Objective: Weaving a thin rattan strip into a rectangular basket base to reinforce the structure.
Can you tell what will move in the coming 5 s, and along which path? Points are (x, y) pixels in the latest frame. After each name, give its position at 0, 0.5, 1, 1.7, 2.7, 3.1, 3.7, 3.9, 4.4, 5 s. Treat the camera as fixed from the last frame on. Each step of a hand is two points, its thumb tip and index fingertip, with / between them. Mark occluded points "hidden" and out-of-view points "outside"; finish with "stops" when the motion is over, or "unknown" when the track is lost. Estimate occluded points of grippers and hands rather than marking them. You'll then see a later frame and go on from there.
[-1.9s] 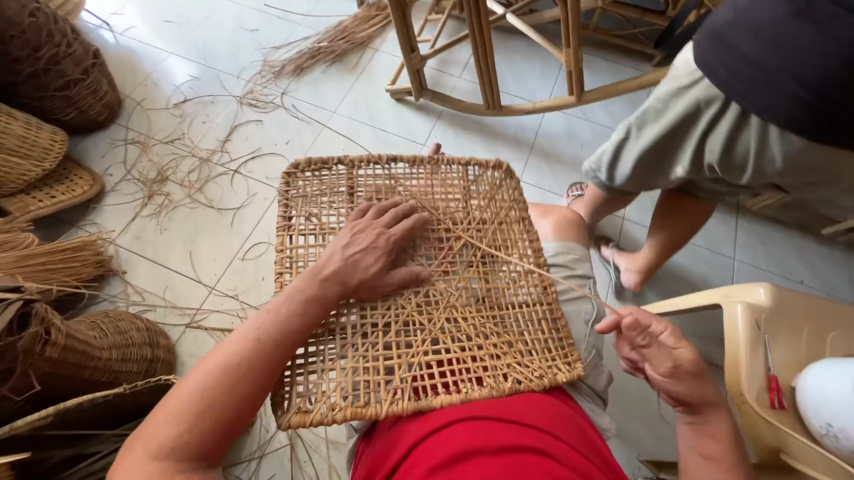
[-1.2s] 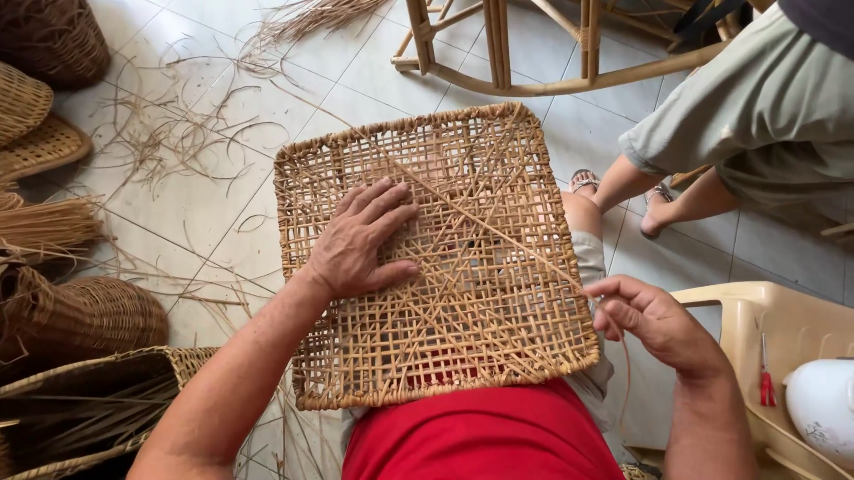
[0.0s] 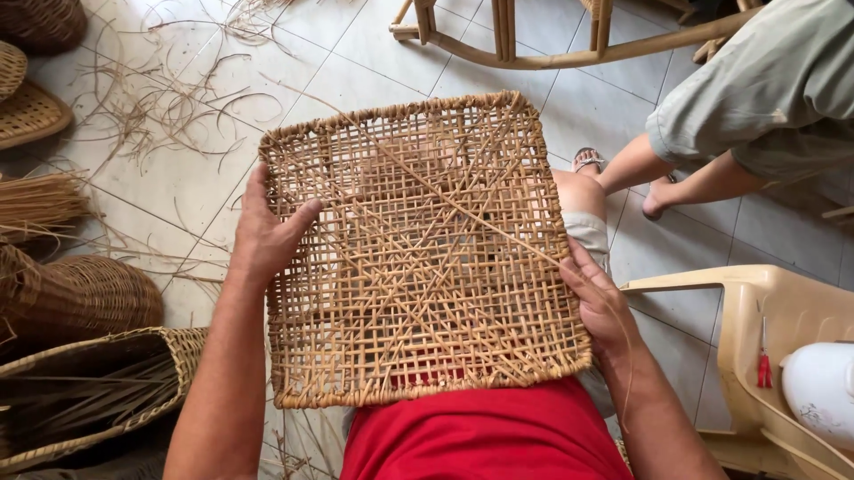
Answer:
long thin rattan strip: (475, 219) (472, 221) (466, 225) (469, 220) (457, 217) (451, 216) (452, 214) (452, 215) (457, 218) (440, 206)
left hand: (320, 201)/(260, 165) (375, 233)/(357, 172) (578, 421)/(578, 371) (589, 433)/(591, 408) (571, 375)/(576, 366) (573, 377)/(578, 368) (571, 374)/(581, 359) (569, 370)/(577, 360) (536, 344)/(537, 326) (447, 256)/(440, 246)
right hand: (570, 272)/(563, 240) (647, 381)/(618, 376) (668, 340)/(635, 344) (603, 311)/(559, 267) (551, 289)/(521, 262) (557, 269)/(517, 249) (554, 266)/(521, 250) (542, 278)/(514, 262) (503, 270)/(476, 266) (452, 216)/(438, 213)

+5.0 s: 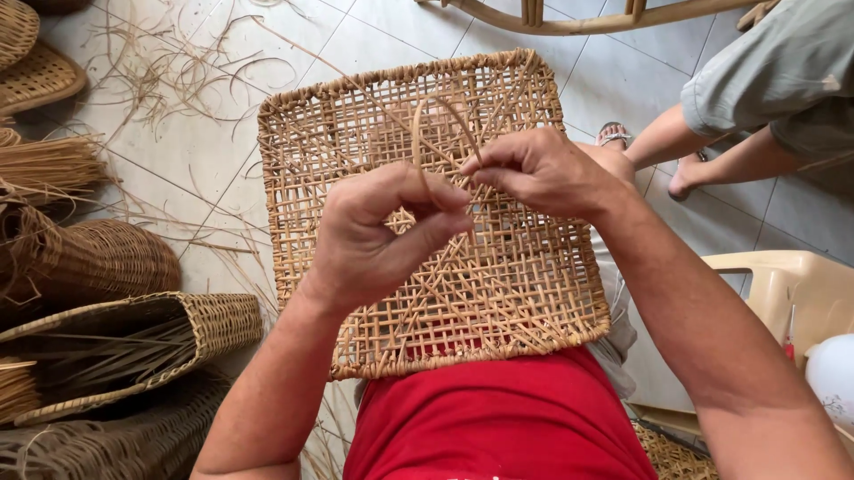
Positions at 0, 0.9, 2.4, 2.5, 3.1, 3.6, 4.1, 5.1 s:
left hand: (471, 221)/(464, 209) (455, 177)/(444, 186) (448, 180)/(443, 182) (445, 192)/(432, 204) (445, 288)/(450, 269) (442, 195)/(444, 208) (442, 163)/(424, 183) (442, 172)/(423, 191)
right hand: (476, 180)/(460, 176) (458, 164)/(460, 171) (477, 174)/(468, 170) (482, 173)/(469, 169) (477, 169)/(467, 164) (464, 159)/(467, 165) (464, 156)/(478, 167) (466, 171)/(464, 170)

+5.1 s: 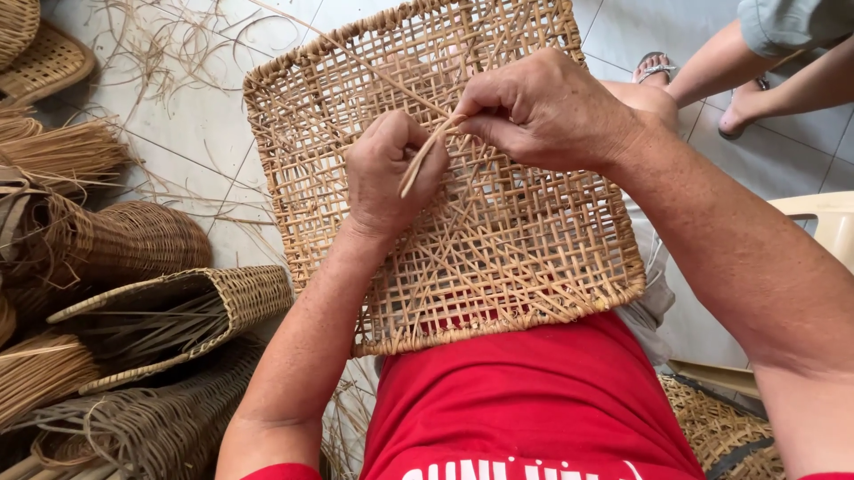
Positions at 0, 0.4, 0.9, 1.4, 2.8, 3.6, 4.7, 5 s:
rectangular woven rattan basket base: (438, 177) (438, 177) (438, 177) (437, 175) (436, 175) (440, 185) (446, 198) (443, 199)
long thin rattan strip: (454, 120) (449, 116) (444, 112) (465, 122) (474, 123) (505, 134) (500, 141) (497, 142)
left hand: (440, 131)/(419, 155) (431, 137)/(429, 145) (423, 127)/(426, 138) (430, 132)/(438, 134) (465, 138)/(459, 118) (477, 169)/(495, 130) (464, 215)/(485, 143) (486, 225)/(494, 137)
right hand: (465, 128)/(463, 127) (457, 123)/(463, 126) (465, 120)/(471, 121) (503, 132)/(499, 117) (501, 119)/(511, 127) (554, 150)/(558, 146) (532, 137)/(545, 154) (538, 145)/(548, 158)

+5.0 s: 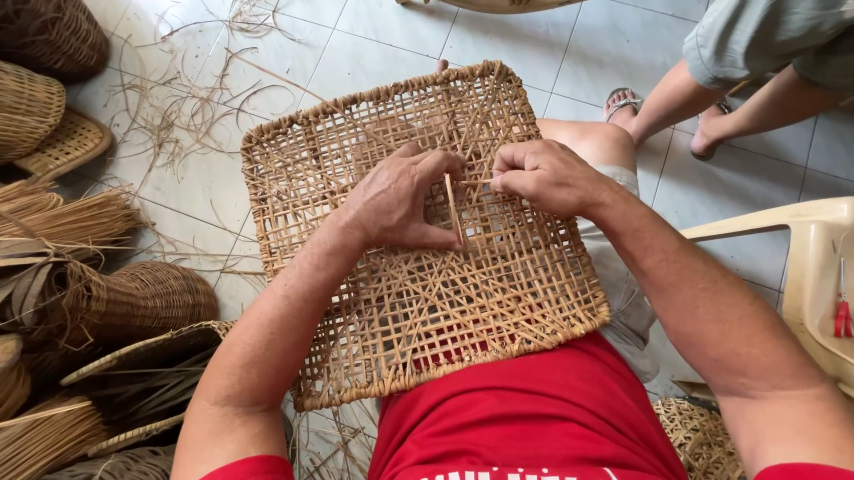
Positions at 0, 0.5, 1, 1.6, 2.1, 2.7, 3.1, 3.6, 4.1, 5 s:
long thin rattan strip: (463, 183) (463, 185) (463, 183) (464, 172) (465, 175) (471, 177) (487, 179) (465, 183) (481, 187) (475, 186)
left hand: (460, 255)/(460, 179) (461, 222)/(456, 175) (463, 198)/(455, 173) (452, 183)/(443, 178) (449, 196)/(448, 182) (451, 183)/(442, 172) (466, 184)/(453, 177) (447, 181)/(441, 177) (463, 195)/(448, 183) (450, 183)/(442, 178)
right hand: (498, 183)/(509, 193) (516, 192)/(528, 200) (517, 190)/(525, 200) (605, 157)/(607, 167) (544, 165)/(526, 145) (610, 136)/(609, 191) (687, 177)/(634, 199) (507, 170)/(481, 187) (549, 175)/(564, 220) (547, 166)/(514, 212)

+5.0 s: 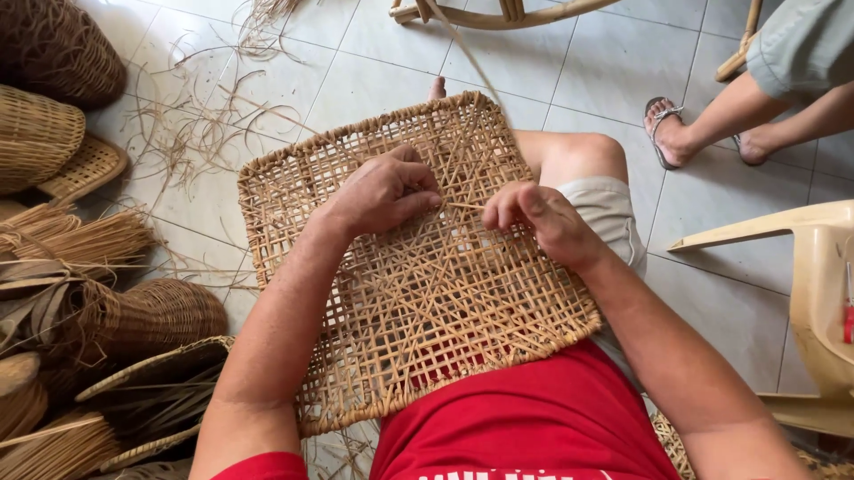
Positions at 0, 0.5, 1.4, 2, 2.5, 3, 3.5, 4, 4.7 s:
rectangular woven rattan basket base: (411, 263) (418, 253) (409, 249) (409, 255) (418, 245) (414, 239) (414, 243) (417, 242) (411, 251)
long thin rattan strip: (464, 205) (474, 210) (478, 209) (485, 206) (466, 201) (446, 200) (453, 206) (458, 207) (467, 215)
left hand: (441, 203)/(434, 198) (444, 202)/(438, 187) (448, 217)/(442, 216) (449, 226)/(447, 213) (449, 232)/(422, 192) (438, 226)/(407, 184) (440, 227)/(417, 197) (448, 230)/(444, 214) (449, 235)/(448, 213)
right hand: (532, 187)/(504, 230) (525, 215)/(539, 253) (563, 186)/(536, 225) (562, 179)/(537, 221) (504, 219)/(485, 202) (468, 202)/(455, 212) (481, 197)/(472, 213) (482, 192)/(468, 207) (481, 197)/(476, 222)

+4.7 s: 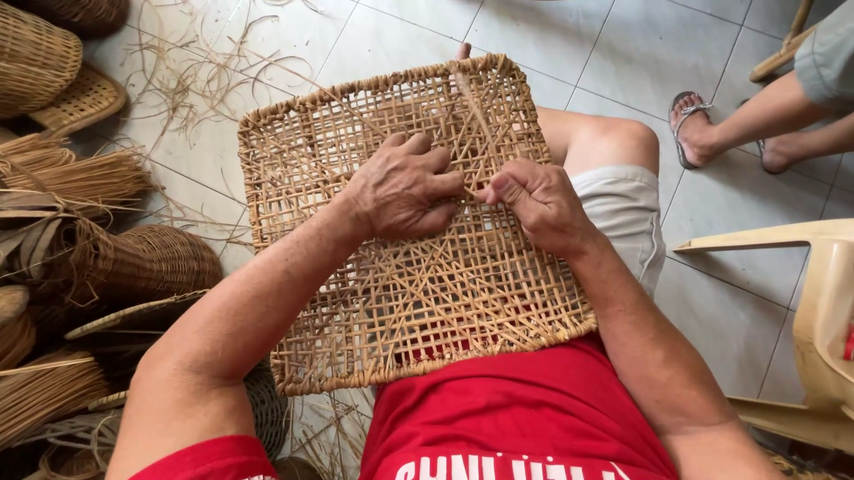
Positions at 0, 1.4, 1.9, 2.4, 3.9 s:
rectangular woven rattan basket base: (411, 225) (420, 212) (416, 215) (408, 222) (426, 211)
long thin rattan strip: (474, 193) (480, 188) (488, 191) (494, 191) (486, 190)
left hand: (453, 212)/(454, 189) (448, 202)/(431, 167) (447, 198)/(452, 168) (458, 195)/(458, 175) (456, 208)/(436, 157)
right hand: (491, 176)/(482, 202) (572, 181)/(543, 214) (567, 175)/(538, 210) (562, 171)/(536, 211) (579, 180)/(558, 229)

